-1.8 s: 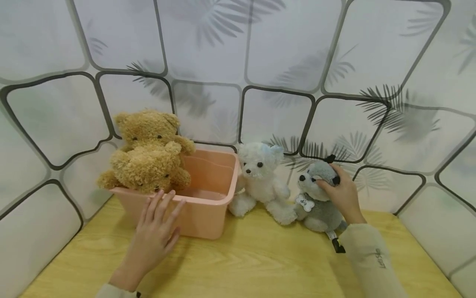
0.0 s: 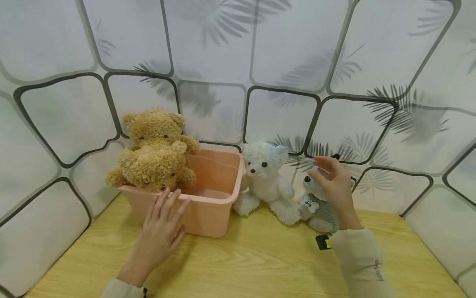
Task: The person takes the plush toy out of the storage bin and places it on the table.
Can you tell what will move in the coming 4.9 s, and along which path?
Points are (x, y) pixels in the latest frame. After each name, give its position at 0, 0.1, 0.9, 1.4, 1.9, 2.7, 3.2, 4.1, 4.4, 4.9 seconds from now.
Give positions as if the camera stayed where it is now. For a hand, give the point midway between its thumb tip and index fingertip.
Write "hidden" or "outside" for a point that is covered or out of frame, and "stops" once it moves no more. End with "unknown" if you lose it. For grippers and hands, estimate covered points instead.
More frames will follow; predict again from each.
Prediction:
right hand: (311, 165) (306, 165) (272, 165) (255, 165) (242, 164) (221, 160) (204, 163) (187, 155) (176, 150) (171, 160)

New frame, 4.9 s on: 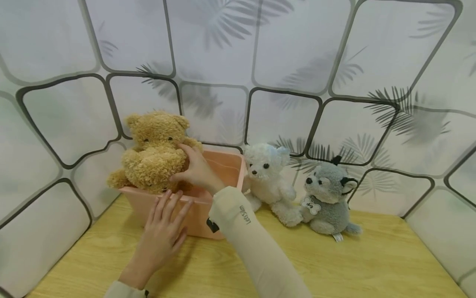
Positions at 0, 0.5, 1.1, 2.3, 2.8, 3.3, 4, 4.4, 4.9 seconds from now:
golden teddy bear: (154, 171) (154, 171) (157, 171) (175, 166) (187, 165) (202, 165) (212, 162) (221, 161) (235, 156)
right hand: (173, 161) (173, 164) (174, 168) (199, 162) (214, 162) (237, 159) (254, 165) (262, 167) (275, 166)

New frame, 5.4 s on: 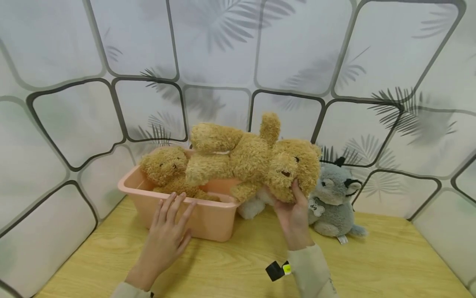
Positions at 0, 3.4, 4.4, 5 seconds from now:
golden teddy bear: (254, 159) hidden (281, 203) (279, 203)

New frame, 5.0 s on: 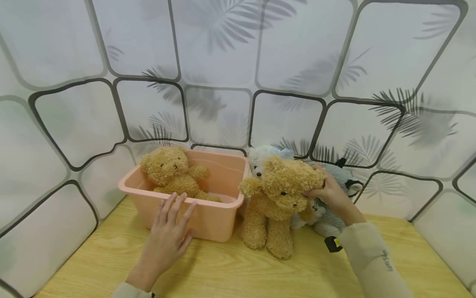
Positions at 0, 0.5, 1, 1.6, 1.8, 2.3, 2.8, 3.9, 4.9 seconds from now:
right hand: (301, 180) (307, 176) (302, 176) (295, 179) (294, 179) (292, 178) (300, 176) (295, 177) (300, 170)

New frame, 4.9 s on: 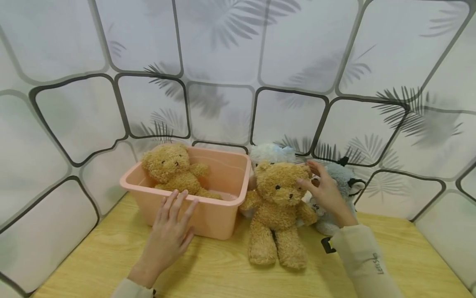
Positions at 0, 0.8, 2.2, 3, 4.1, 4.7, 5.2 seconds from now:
right hand: (302, 169) (286, 152) (231, 160) (214, 154) (192, 145) (189, 160) (192, 170)

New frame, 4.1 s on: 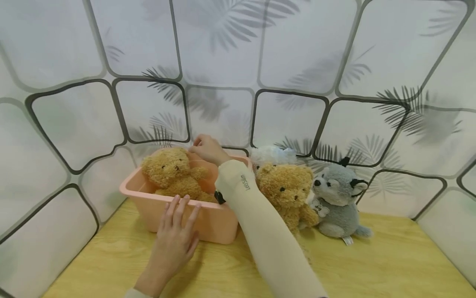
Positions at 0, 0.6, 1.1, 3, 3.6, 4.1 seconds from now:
right hand: (192, 148) (189, 164) (192, 174) unknown

